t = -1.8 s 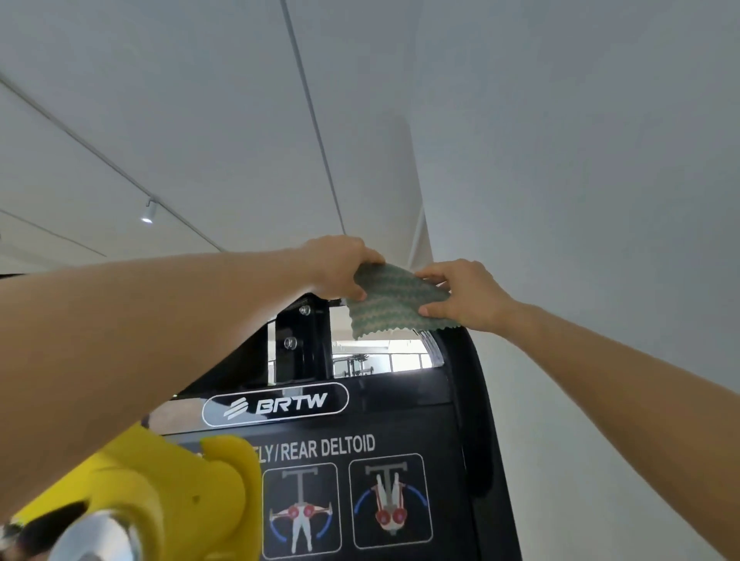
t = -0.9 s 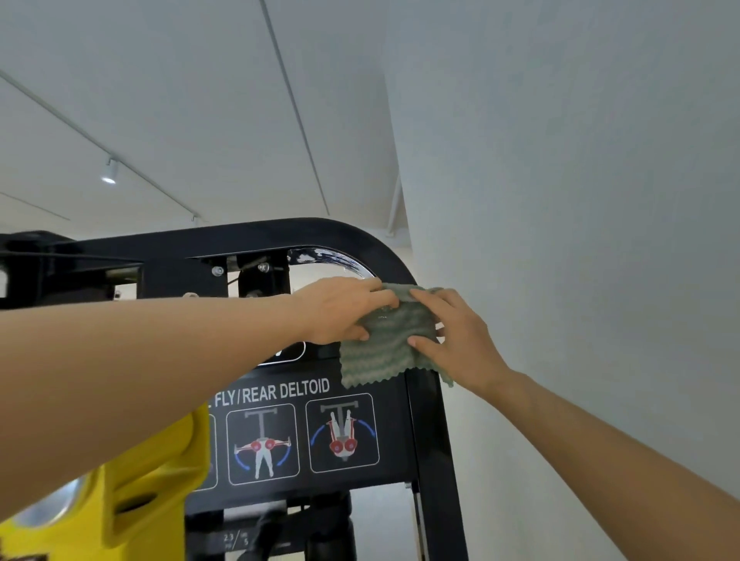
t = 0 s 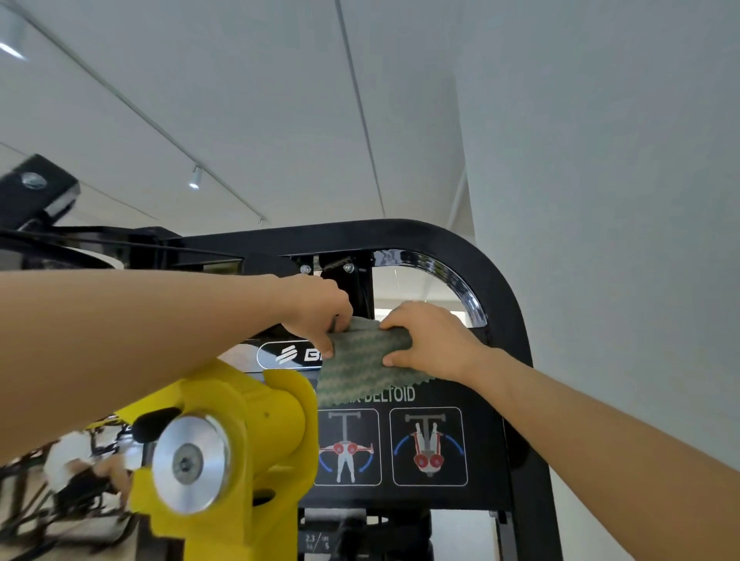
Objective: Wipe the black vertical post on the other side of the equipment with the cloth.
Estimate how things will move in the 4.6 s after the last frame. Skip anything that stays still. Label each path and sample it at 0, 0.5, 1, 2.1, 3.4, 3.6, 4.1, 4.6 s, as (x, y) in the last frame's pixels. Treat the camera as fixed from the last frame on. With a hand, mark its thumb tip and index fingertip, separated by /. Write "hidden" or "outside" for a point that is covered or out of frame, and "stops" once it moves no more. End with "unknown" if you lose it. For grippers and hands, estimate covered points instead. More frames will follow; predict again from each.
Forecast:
green cleaning cloth: (361, 361) (407, 357) (495, 356) (529, 429) outside outside outside outside
left hand: (336, 355)/(338, 332) (379, 353)/(370, 333) (487, 340)/(469, 324) (518, 434)/(510, 394) outside outside outside outside
right hand: (380, 359)/(378, 326) (420, 355)/(419, 334) (541, 357)/(528, 340) (544, 410)/(527, 407) outside outside outside outside

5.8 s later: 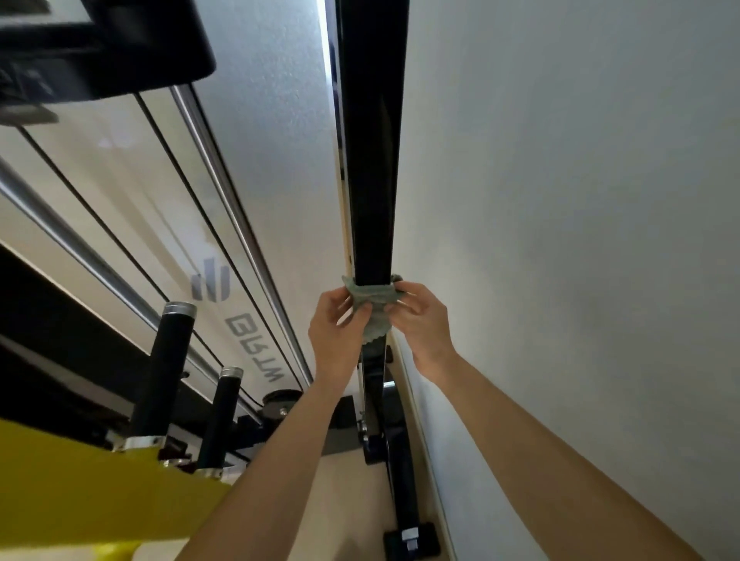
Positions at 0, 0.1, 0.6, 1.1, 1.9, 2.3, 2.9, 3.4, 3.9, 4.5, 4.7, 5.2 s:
green cleaning cloth: (375, 304) (375, 316) (374, 354) (373, 385) (374, 421) (374, 429) (397, 443) (395, 431) (395, 424) (394, 452) (395, 451) (400, 476)
left hand: (362, 305)/(354, 291) (362, 317)/(356, 305) (364, 354)/(358, 347) (366, 384)/(361, 381) (373, 430)/(367, 417) (374, 440)/(364, 424) (386, 445)/(386, 437) (391, 448)/(390, 432) (392, 445)/(387, 427) (386, 442)/(383, 439) (388, 438)/(384, 437) (391, 463)/(390, 466)
right hand: (387, 311)/(392, 289) (385, 320)/(390, 299) (381, 354)/(387, 340) (380, 386)/(385, 376) (380, 425)/(382, 416) (380, 425)/(381, 425) (403, 438)/(401, 426) (395, 435)/(393, 418) (391, 422)/(385, 405) (402, 452)/(397, 434) (404, 453)/(403, 435) (408, 467)/(410, 463)

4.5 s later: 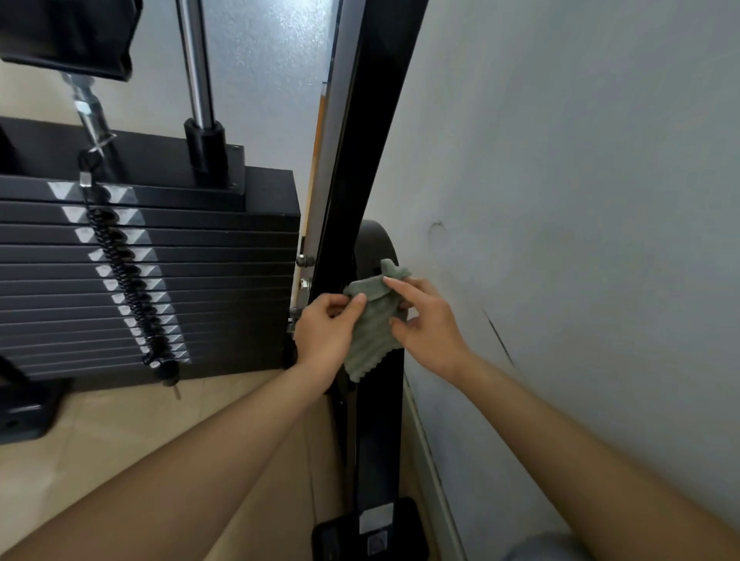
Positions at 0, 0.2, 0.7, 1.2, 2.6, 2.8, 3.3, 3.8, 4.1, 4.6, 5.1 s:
green cleaning cloth: (373, 322) (374, 323) (376, 382) (375, 411) (373, 410) (372, 377) (333, 346) (341, 325) (340, 355) (344, 310) (344, 335)
left hand: (360, 294)/(350, 299) (363, 292)/(348, 299) (359, 355)/(352, 368) (360, 388)/(350, 400) (375, 399)/(349, 383) (377, 374)/(351, 351) (325, 322)/(321, 311) (340, 293)/(351, 298) (343, 334)/(353, 328) (341, 296)/(352, 293) (340, 315)/(349, 313)
right hand: (394, 320)/(386, 279) (397, 323)/(396, 286) (399, 358)/(404, 352) (389, 380)/(406, 382) (392, 386)/(404, 387) (384, 358)/(397, 354) (391, 316)/(375, 298) (375, 336)/(374, 294) stops

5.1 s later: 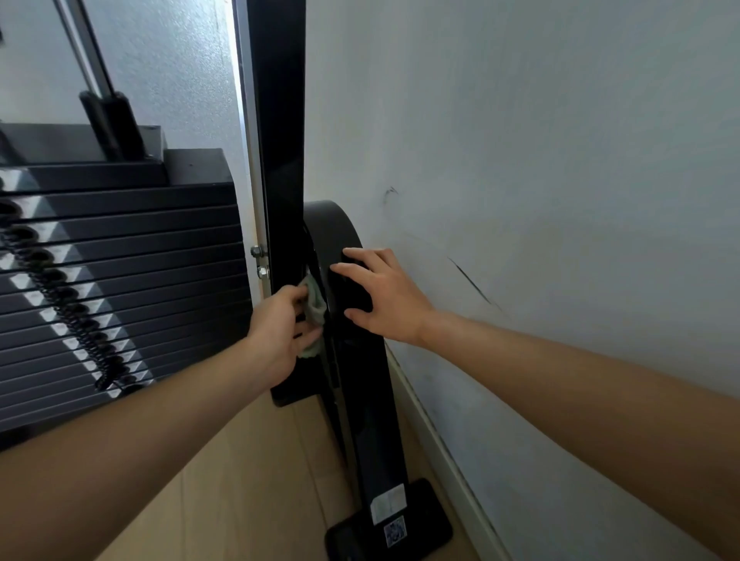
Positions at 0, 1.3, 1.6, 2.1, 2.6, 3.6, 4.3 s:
green cleaning cloth: (312, 312) (323, 359) (331, 275) (354, 244) (366, 261) (362, 250) (375, 294)
left hand: (303, 291)/(314, 289) (328, 342)/(323, 339) (326, 254)/(319, 250) (348, 269)/(356, 245) (344, 320)/(351, 273) stops
right hand: (348, 312)/(337, 263) (349, 303)/(349, 274) (349, 245)/(344, 274) (354, 247)/(345, 238) (374, 255)/(360, 261) (361, 257)/(352, 241) (371, 304)/(364, 288)

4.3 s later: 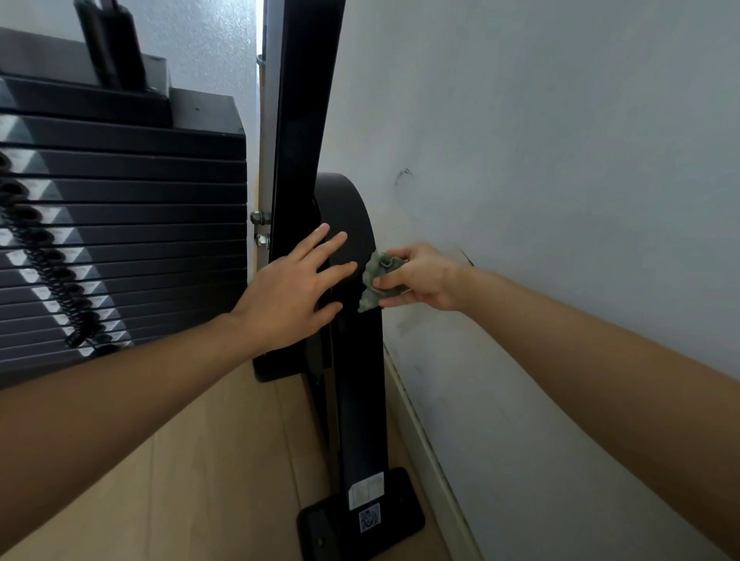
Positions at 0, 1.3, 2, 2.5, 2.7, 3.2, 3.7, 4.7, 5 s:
green cleaning cloth: (379, 278) (383, 472) (383, 325) (315, 295) (282, 302) (298, 283) (306, 276) (310, 308) (316, 380)
left hand: (343, 302)/(354, 258) (340, 402)/(354, 356) (355, 354)/(359, 318) (307, 294)/(304, 287) (273, 290)/(266, 295) (299, 280)/(291, 276) (307, 272)/(311, 270) (310, 293)/(323, 290) (319, 366)/(334, 361)
right hand: (374, 288)/(368, 270) (375, 487)/(387, 441) (374, 327)/(382, 310) (324, 302)/(325, 258) (336, 294)/(338, 236) (336, 312)/(336, 233) (337, 311)/(336, 234) (325, 322)/(336, 249) (324, 319)/(338, 252)

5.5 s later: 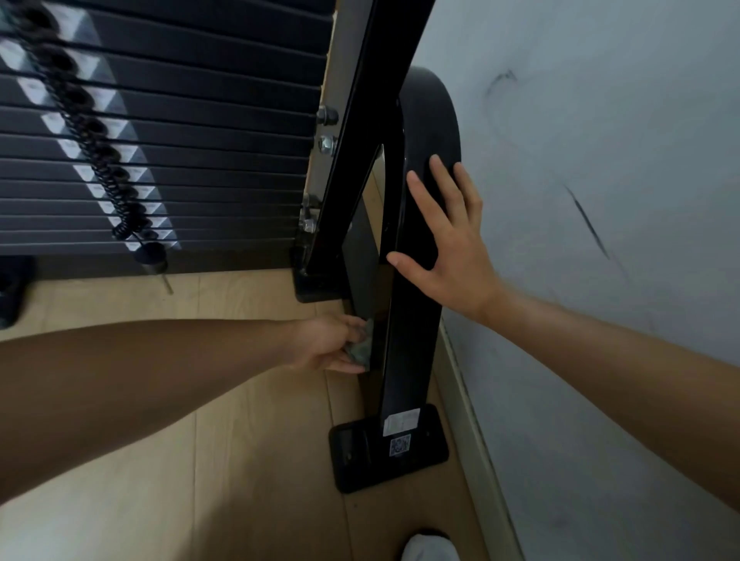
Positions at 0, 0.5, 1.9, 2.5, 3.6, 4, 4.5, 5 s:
green cleaning cloth: (361, 344) (357, 273) (357, 280) (358, 284) (339, 277) (342, 325) (338, 312) (356, 357)
left hand: (365, 339)/(378, 336) (344, 272)/(352, 270) (339, 330)/(365, 279) (351, 314)/(368, 285) (341, 263)/(340, 271) (334, 286)/(342, 320) (338, 278)/(345, 304) (358, 346)/(358, 346)

